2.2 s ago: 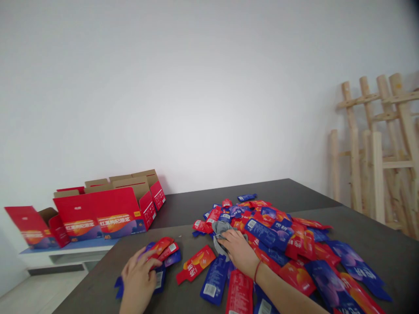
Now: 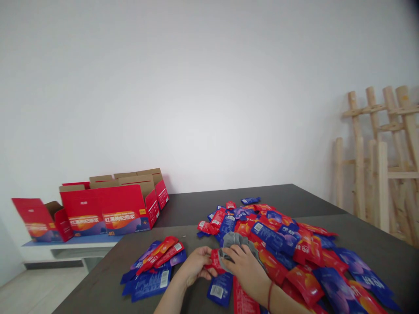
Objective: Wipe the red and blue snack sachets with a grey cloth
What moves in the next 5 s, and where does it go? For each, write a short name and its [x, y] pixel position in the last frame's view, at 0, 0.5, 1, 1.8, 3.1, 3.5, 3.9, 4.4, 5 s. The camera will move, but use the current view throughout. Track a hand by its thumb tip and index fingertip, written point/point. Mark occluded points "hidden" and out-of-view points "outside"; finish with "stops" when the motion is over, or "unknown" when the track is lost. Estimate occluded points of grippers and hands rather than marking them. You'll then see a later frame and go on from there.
grey cloth: [234, 244] [240, 234] [234, 238] [234, 236] [234, 238] [233, 237] [239, 228] [273, 290] [261, 253]
red snack sachet: [218, 261] [225, 252] [223, 253] hidden [176, 283] stops
blue snack sachet: [221, 288] [221, 288] [221, 288] [221, 288] [220, 283] [225, 276] [231, 267] [244, 286] [244, 262]
left hand: [214, 263]/[215, 256] [210, 249]/[213, 249] [210, 254]/[212, 251] unknown
right hand: [232, 266]/[221, 259] [242, 232]/[233, 225] [233, 253]/[228, 250] [235, 250]/[230, 247] [234, 252]/[229, 250] [234, 252]/[229, 249] [244, 224]/[234, 215] outside [271, 274]/[260, 273]

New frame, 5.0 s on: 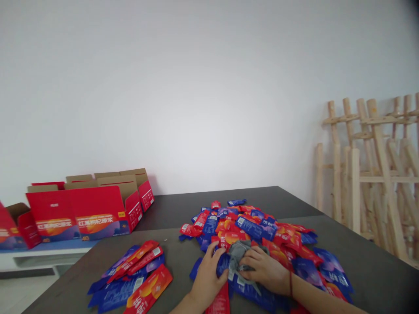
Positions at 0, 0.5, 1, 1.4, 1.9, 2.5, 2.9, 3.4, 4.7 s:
grey cloth: [240, 256] [235, 232] [234, 230] [228, 226] [235, 248] [228, 248] [232, 245] [234, 247] [262, 274]
blue snack sachet: [223, 266] [205, 255] [211, 258] [211, 254] [210, 250] [209, 258] [213, 257] [210, 263] outside
red snack sachet: hidden hidden [271, 275] [249, 293] [249, 293] [249, 293] [249, 293] [249, 293] hidden
left hand: [223, 273]/[227, 251] [230, 256]/[232, 235] outside [230, 260]/[235, 251] [203, 247]/[208, 247] [212, 266]/[214, 267] [208, 259]/[210, 262] [209, 253]/[209, 268] outside
right hand: [248, 277]/[238, 277] [239, 248]/[234, 247] [239, 245]/[234, 246] [235, 228]/[224, 220] [245, 252]/[233, 243] [222, 268]/[214, 258] [235, 261]/[224, 251] [228, 267]/[219, 256] [268, 301]/[255, 292]

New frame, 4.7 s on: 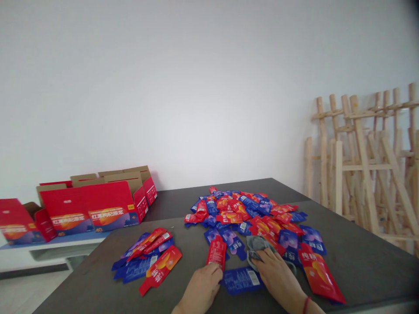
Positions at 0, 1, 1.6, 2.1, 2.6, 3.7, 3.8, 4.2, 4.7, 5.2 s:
grey cloth: [257, 248] [238, 227] [235, 240] [239, 239] [239, 239] [239, 238] [239, 237] [237, 245] [245, 237] [245, 239]
blue snack sachet: [242, 280] [226, 252] [211, 249] [180, 249] [177, 255] stops
red snack sachet: [217, 253] [217, 253] [217, 253] [217, 253] [214, 258] [226, 262] [225, 269] [225, 261] [225, 252] [220, 257]
left hand: [218, 286]/[222, 286] [212, 243]/[211, 248] [205, 242]/[202, 248] [168, 244]/[168, 249] [216, 253]/[210, 241] [211, 248]/[215, 245] [211, 251]/[213, 252] [218, 252]/[217, 253] [217, 255]/[213, 253] [217, 262]/[216, 256]
right hand: [261, 267]/[250, 262] [241, 237]/[234, 229] [232, 260]/[223, 252] [237, 259]/[229, 254] [239, 257]/[231, 251] [241, 256]/[231, 251] [240, 252]/[231, 249] [221, 264]/[214, 254] [248, 250]/[240, 244] [230, 254]/[222, 246]

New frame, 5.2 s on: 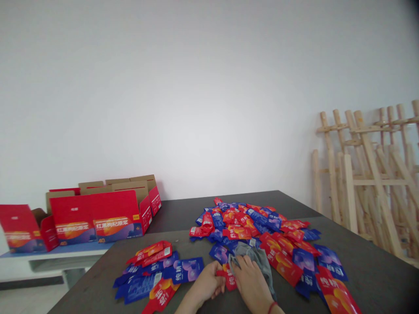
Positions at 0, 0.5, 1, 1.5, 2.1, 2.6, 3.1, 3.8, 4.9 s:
grey cloth: [254, 257] [252, 245] [254, 263] [258, 258] [255, 255] stops
red snack sachet: [228, 277] [236, 276] [227, 282] [230, 274] [210, 262] [176, 259] stops
blue snack sachet: [219, 254] [219, 254] [219, 254] [219, 254] [219, 254] [219, 254] [223, 270] [233, 273] [231, 272]
left hand: [224, 282]/[223, 276] [214, 276]/[219, 274] [216, 279]/[221, 280] [214, 274]/[220, 272] [189, 267]/[196, 265] [202, 272]/[213, 263] [223, 264]/[225, 271] [226, 279]/[224, 274] [223, 275]/[226, 272]
right hand: [238, 274]/[230, 264] [252, 251]/[247, 249] [237, 282]/[228, 274] [241, 269]/[234, 261] [250, 273]/[242, 264] [250, 273]/[241, 266] [251, 271]/[242, 265] [250, 270]/[241, 261] [245, 266]/[238, 260]

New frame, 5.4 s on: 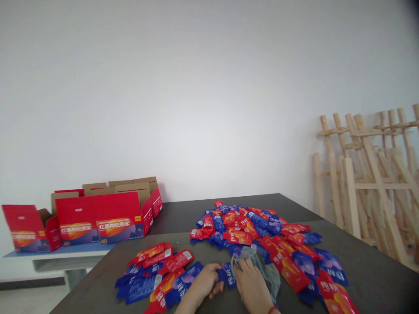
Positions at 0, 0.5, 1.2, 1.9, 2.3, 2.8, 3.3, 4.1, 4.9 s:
blue snack sachet: [227, 275] [231, 264] [225, 283] [226, 281] [203, 275] [188, 270] stops
blue snack sachet: [236, 251] [236, 251] [236, 251] [236, 251] [236, 251] [236, 251] [237, 277] [229, 268] [233, 279]
left hand: [218, 283]/[227, 277] [214, 268]/[220, 269] [219, 282]/[226, 277] [219, 284]/[223, 273] [191, 271]/[199, 266] [223, 260]/[228, 259] [236, 281]/[244, 280] [230, 284]/[227, 264] [226, 282]/[226, 272]
right hand: [242, 275]/[234, 267] [255, 261]/[251, 265] [237, 280]/[230, 273] [238, 282]/[229, 274] [250, 277]/[244, 271] [254, 277]/[248, 272] [261, 265]/[258, 263] [254, 279]/[247, 271] [249, 266]/[244, 264]

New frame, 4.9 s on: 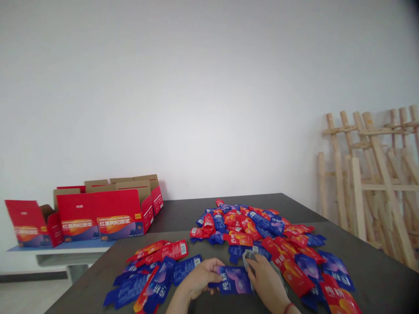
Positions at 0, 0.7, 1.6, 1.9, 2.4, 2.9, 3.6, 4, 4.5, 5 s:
grey cloth: [251, 257] [256, 258] [256, 260] [254, 260] [260, 271] [260, 260] [270, 267] stops
blue snack sachet: [232, 280] [234, 277] [229, 273] [231, 261] [233, 266] [235, 272] [232, 274] [207, 268] hidden hidden
left hand: [225, 283]/[226, 272] [221, 277]/[227, 270] [217, 273]/[222, 269] [212, 265]/[219, 263] [217, 281]/[220, 275] [217, 279]/[223, 256] [215, 278]/[224, 256] [191, 262]/[199, 254] [207, 271]/[208, 255] [200, 247]/[198, 238]
right hand: [249, 267]/[244, 264] [251, 273]/[244, 268] [249, 280]/[241, 272] [254, 258]/[250, 259] [232, 279]/[226, 275] [252, 268]/[250, 269] [251, 275]/[246, 269] [257, 279]/[251, 271] stops

